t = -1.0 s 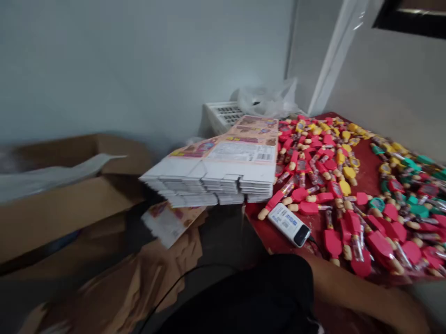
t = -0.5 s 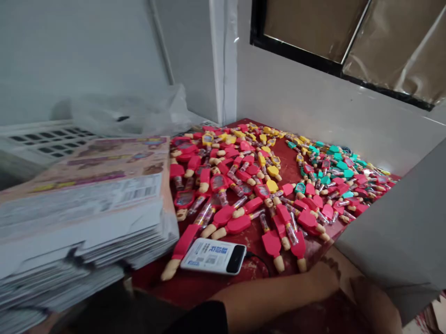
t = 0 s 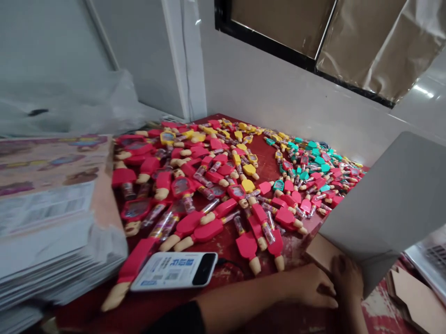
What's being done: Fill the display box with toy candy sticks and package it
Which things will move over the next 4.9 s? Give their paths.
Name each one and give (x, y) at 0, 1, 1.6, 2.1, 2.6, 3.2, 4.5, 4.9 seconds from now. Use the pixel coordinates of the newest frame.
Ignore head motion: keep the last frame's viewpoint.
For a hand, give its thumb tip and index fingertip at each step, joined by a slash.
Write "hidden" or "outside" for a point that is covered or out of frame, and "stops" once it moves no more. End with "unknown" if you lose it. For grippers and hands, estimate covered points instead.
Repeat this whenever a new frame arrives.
cardboard display box with tall white lid: (376, 218) (389, 205) stops
red bear-head toy candy stick: hidden hidden hidden (311, 278) (348, 256) (332, 241) (326, 231) (326, 231)
red bear-head toy candy stick: (259, 213) (259, 213) (259, 213) (259, 213) (259, 213) (259, 213) (259, 213) (265, 242)
right hand: (336, 260)/(338, 259) (322, 294)/(339, 279) (322, 292)/(339, 279) (331, 295)/(328, 264) (357, 261)/(360, 262) (336, 240)/(338, 241) (279, 229)/(276, 231) (260, 244)/(264, 236)

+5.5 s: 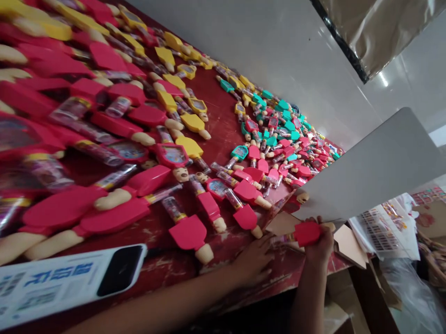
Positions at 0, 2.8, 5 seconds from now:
red bear-head toy candy stick: (245, 217) (323, 247) (287, 226)
left hand: (267, 273)/(273, 261) (260, 271)/(267, 262) (238, 161)/(235, 157)

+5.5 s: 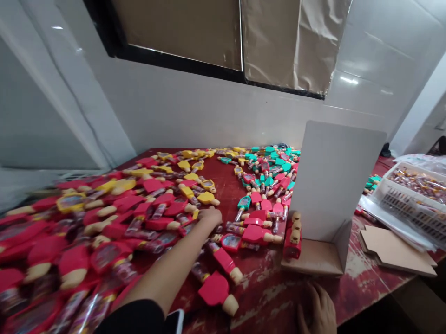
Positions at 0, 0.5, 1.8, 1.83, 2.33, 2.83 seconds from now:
yellow bear-head toy candy stick: (219, 210) (239, 202) (316, 230) (316, 230) (316, 232) (315, 222)
right hand: (301, 304)/(309, 284) (310, 306)/(315, 283) (310, 223)/(314, 228) (310, 223)/(314, 228) (312, 222)/(315, 226) (310, 210)/(308, 211)

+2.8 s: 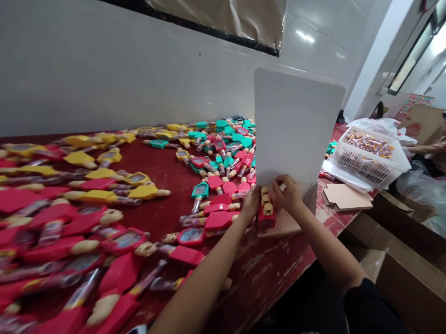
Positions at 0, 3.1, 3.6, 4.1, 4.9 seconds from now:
yellow bear-head toy candy stick: (144, 192) hidden (313, 234) (308, 201) (295, 196)
yellow bear-head toy candy stick: (98, 197) hidden hidden (262, 251) (267, 251)
right hand: (274, 183)/(273, 185) (325, 267)/(283, 238) (319, 218)/(322, 221) (302, 204)/(305, 200) (303, 200)/(299, 199)

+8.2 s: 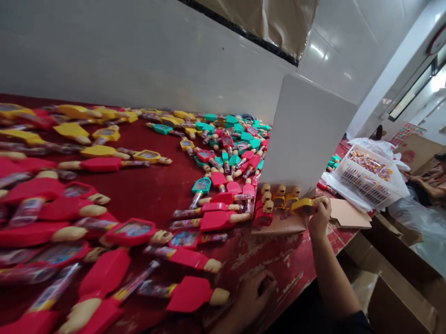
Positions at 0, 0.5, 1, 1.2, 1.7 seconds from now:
yellow bear-head toy candy stick: (302, 206) (283, 219) (284, 204) (282, 203) (282, 208)
right hand: (313, 203)/(313, 202) (289, 214)/(290, 220) (286, 194)/(287, 203) (283, 188)/(285, 199) (279, 197)/(282, 202)

